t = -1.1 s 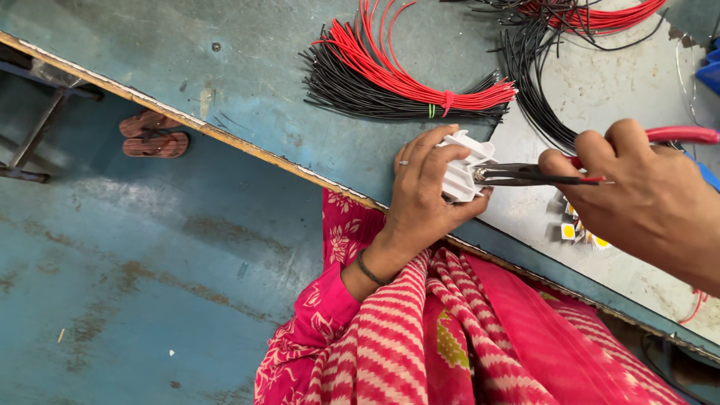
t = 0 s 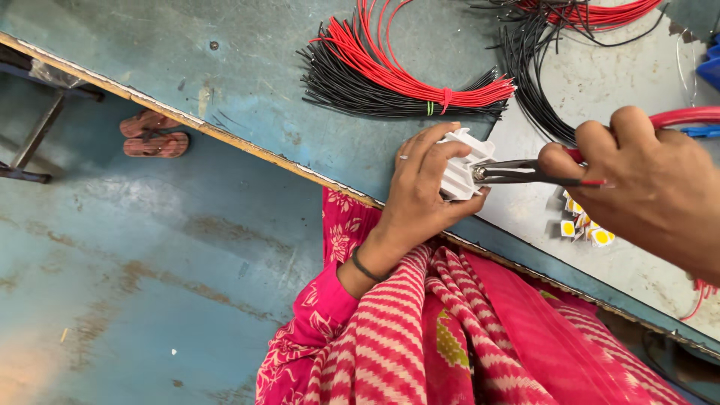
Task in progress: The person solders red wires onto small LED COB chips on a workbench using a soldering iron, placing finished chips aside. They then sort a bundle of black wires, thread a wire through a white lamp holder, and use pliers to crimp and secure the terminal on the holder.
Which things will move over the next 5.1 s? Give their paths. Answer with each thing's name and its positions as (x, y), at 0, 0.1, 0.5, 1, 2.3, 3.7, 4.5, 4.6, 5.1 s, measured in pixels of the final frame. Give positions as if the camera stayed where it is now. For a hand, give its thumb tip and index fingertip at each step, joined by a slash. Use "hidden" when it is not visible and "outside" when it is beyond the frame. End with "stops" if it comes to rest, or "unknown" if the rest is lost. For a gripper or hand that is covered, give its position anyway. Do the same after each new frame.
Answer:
white lamp holder with attached cable: (464, 165) (462, 165) (460, 164) (455, 162) (458, 169) (461, 159) (447, 160) (448, 160) (466, 164)
red-handled pliers: (576, 158) (572, 157) (567, 155) (556, 152) (581, 160) (581, 152) (542, 133) (509, 140) (513, 121)
left hand: (482, 190)/(461, 147) (480, 191)/(462, 147) (478, 191)/(460, 147) (467, 196)/(461, 144) (490, 183)/(451, 153) (468, 199)/(471, 123) (465, 194)/(452, 123) (467, 195)/(447, 123) (486, 188)/(463, 135)
right hand: (578, 170)/(571, 156) (577, 169)/(571, 157) (576, 168)/(564, 156) (577, 151)/(560, 141) (597, 184)/(572, 143) (592, 163)/(572, 138) (549, 159)/(557, 126) (514, 156)/(524, 124) (496, 180)/(492, 156)

